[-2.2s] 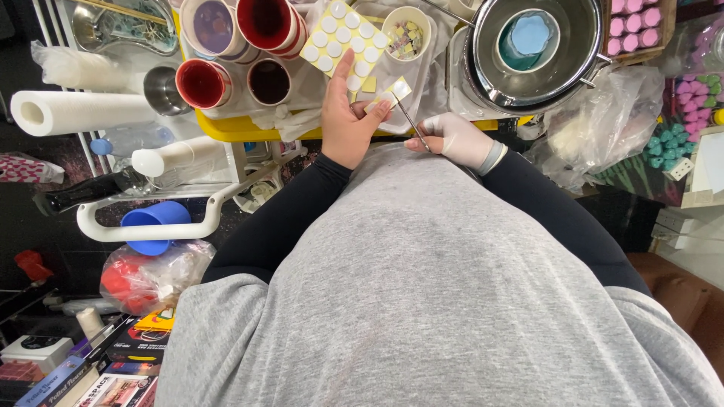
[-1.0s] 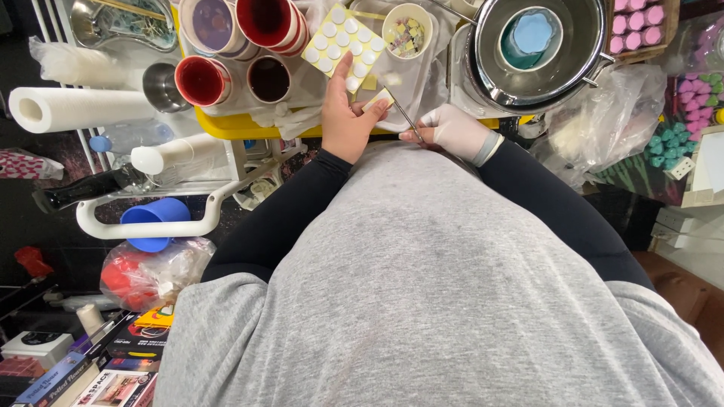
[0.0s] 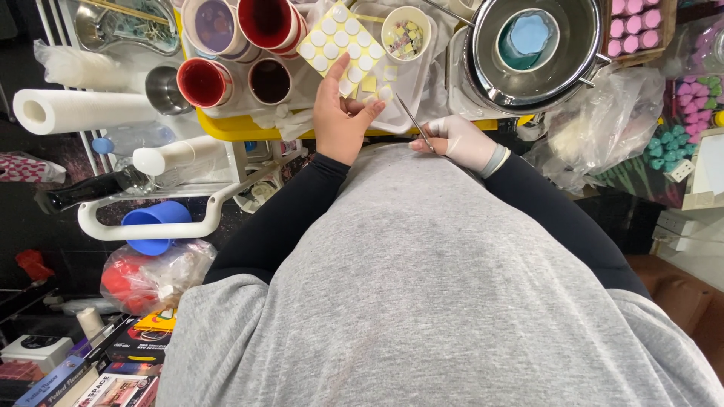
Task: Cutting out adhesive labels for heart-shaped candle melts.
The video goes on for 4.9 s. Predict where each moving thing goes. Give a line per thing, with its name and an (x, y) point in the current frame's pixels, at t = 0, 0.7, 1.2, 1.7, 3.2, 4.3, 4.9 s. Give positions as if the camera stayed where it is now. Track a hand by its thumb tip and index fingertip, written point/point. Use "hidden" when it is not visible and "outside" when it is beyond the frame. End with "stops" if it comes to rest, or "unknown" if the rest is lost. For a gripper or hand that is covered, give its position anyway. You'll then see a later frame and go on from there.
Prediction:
small metal scissors: (414, 122) (409, 125) (409, 123) (408, 123) (405, 123) (414, 118) (446, 139)
left hand: (381, 105)/(344, 54) (371, 95)/(339, 50) (371, 98)/(336, 52) (378, 103)/(347, 57) (377, 106)/(347, 57) (371, 104)/(341, 54) (370, 94)/(340, 58)
right hand: (414, 145)/(419, 150) (411, 146)/(411, 149) (409, 145)/(413, 149) (406, 145)/(411, 150) (407, 143)/(414, 152) (410, 139)/(422, 151) (447, 157)/(454, 164)

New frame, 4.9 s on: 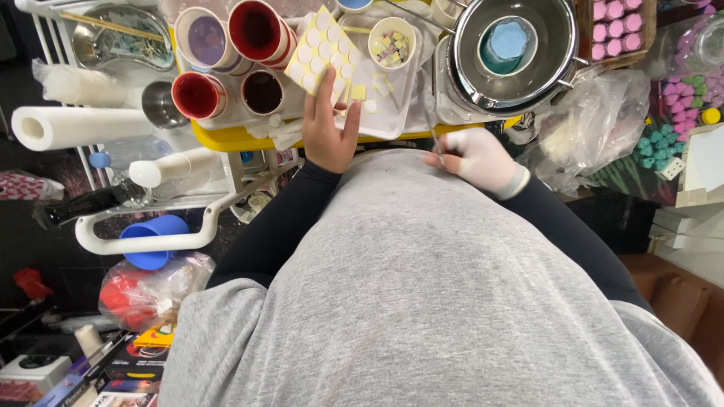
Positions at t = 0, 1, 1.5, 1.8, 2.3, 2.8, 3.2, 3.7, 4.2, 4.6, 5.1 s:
yellow sheet of round white stickers: (322, 54) (629, 128) (621, 130) (619, 127) (613, 127) (609, 121) (602, 115) (581, 115) (575, 114) (570, 110) (569, 110)
small metal scissors: (437, 142) outside outside (723, 145) (713, 142) (704, 136) (692, 127) (670, 116) (664, 107) (654, 103) (654, 100)
light blue flower-shaped mold: (508, 40) (508, 40) (499, 38) (497, 38) (503, 34) (507, 24) (505, 15) (505, 14) (508, 10) (505, 20) (498, 14)
left hand: (360, 103)/(329, 69) (519, 3)/outside (478, 44)/(510, 9) (475, 48)/(511, 12) (476, 50)/(513, 5) (490, 41)/outside (507, 33)/(484, 2) (516, 14)/(487, 4) (512, 26)/(482, 7) (515, 27)/(480, 5) (516, 5)/(478, 8)
right hand: (439, 160)/(446, 167) (672, 125)/(715, 131) (662, 120)/(701, 124) (659, 119)/(701, 121) (652, 116)/(689, 121) (644, 115)/(685, 115) (638, 106)/(677, 107) (615, 107)/(655, 99) (605, 103)/(642, 94) (600, 99)/(634, 91) (598, 99)/(631, 92)

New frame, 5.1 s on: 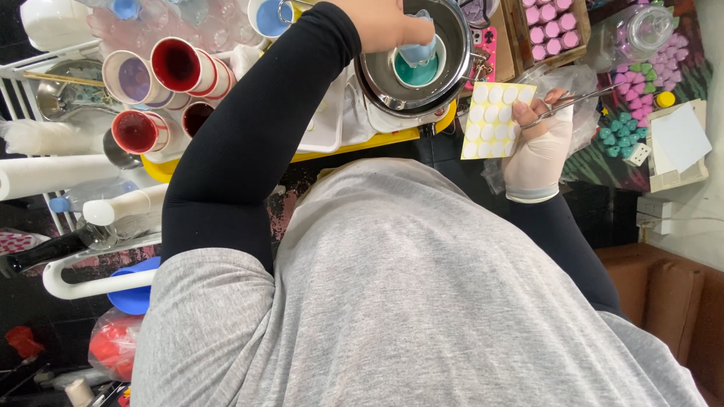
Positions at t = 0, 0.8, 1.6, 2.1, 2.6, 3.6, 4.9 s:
yellow sheet of round white stickers: (496, 120) (452, 139) (358, 152) (389, 146) (381, 145) (322, 109) (289, 104)
small metal scissors: (566, 104) (518, 114) (407, 107) (448, 110) (439, 107) (389, 89) (356, 158)
light blue flower-shaped mold: (417, 41) (322, 55) (229, 146) (259, 114) (262, 120) (241, 129) (241, 129)
left hand: (429, 33)/(399, 37) (315, 53)/(306, 64) (239, 150)/(219, 150) (268, 125)/(238, 98) (272, 135)/(240, 111) (298, 145)/(300, 123) (302, 137)/(286, 106)
right hand: (517, 108)/(546, 98) (471, 120)/(503, 106) (366, 128)/(390, 104) (403, 125)/(430, 101) (395, 122)/(423, 98) (347, 105)/(378, 81) (348, 194)/(365, 188)

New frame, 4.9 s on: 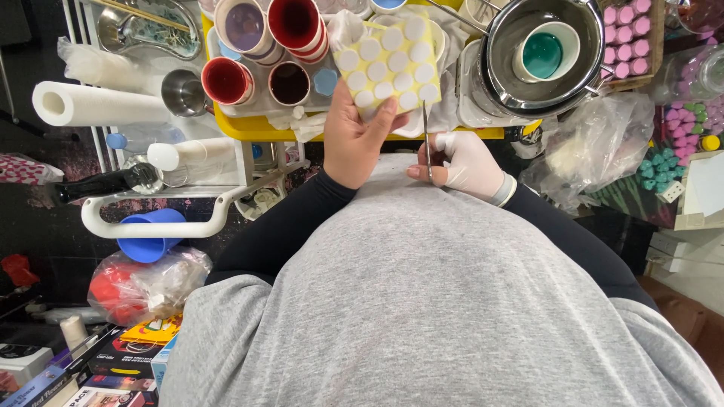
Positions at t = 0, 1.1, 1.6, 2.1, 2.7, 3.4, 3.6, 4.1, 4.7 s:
yellow sheet of round white stickers: (388, 68) (393, 77) (390, 74) (388, 77) (388, 85) (390, 90) (393, 93) (398, 97) (400, 103)
left hand: (392, 105)/(381, 70) (392, 111)/(382, 71) (389, 110)/(380, 73) (399, 109)/(380, 71) (397, 114)/(380, 75) (403, 119)/(385, 79) (405, 121)/(387, 80) (409, 126)/(393, 86) (410, 130)/(396, 93)
right hand: (411, 175)/(427, 173) (410, 173)/(419, 172) (415, 166)/(419, 171) (409, 168)/(418, 174) (414, 167)/(420, 175) (418, 165)/(419, 171) (415, 165)/(421, 170) (415, 162)/(422, 169) (414, 158)/(421, 167)

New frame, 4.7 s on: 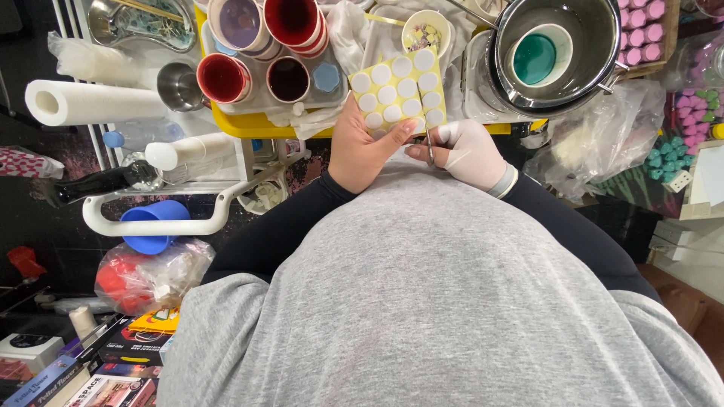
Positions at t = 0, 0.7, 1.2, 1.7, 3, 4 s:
yellow sheet of round white stickers: (398, 96) (393, 109) (395, 113) (395, 117) stops
left hand: (409, 125)/(394, 86) (396, 98)/(358, 38) (397, 105)/(364, 45) (397, 107)/(364, 48) (404, 108)/(391, 84) (398, 105)/(383, 90)
right hand: (415, 153)/(422, 161) (410, 161)/(414, 163) (410, 159)/(413, 158) (409, 161)/(412, 161) (415, 153)/(411, 148) (413, 139)/(414, 148)

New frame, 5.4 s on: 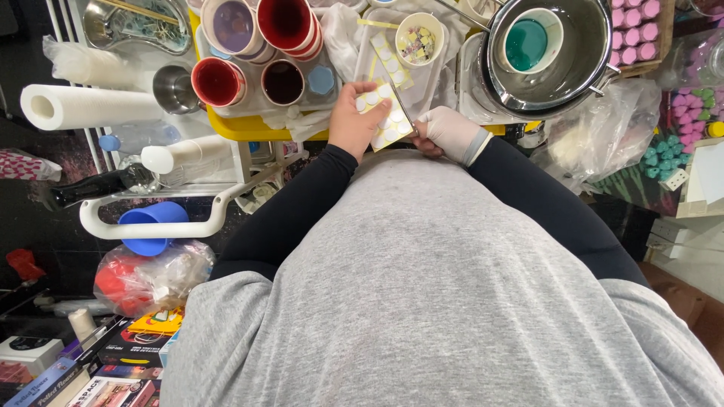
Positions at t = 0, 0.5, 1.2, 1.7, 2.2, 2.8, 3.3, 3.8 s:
yellow sheet of round white stickers: (385, 116) (369, 87) (384, 64) (381, 70) (385, 73) (384, 73) (386, 74) (392, 82)
small metal scissors: (400, 104) (428, 128) (421, 127) stops
left hand: (390, 103)/(377, 89) (370, 88)/(345, 49) (391, 99)/(376, 42) (391, 102)/(377, 53) (395, 109)/(382, 54) (396, 108)/(381, 53) (397, 110)/(383, 54) (401, 119)/(391, 60)
right hand: (407, 124)/(415, 141) (416, 155)/(428, 163) stops

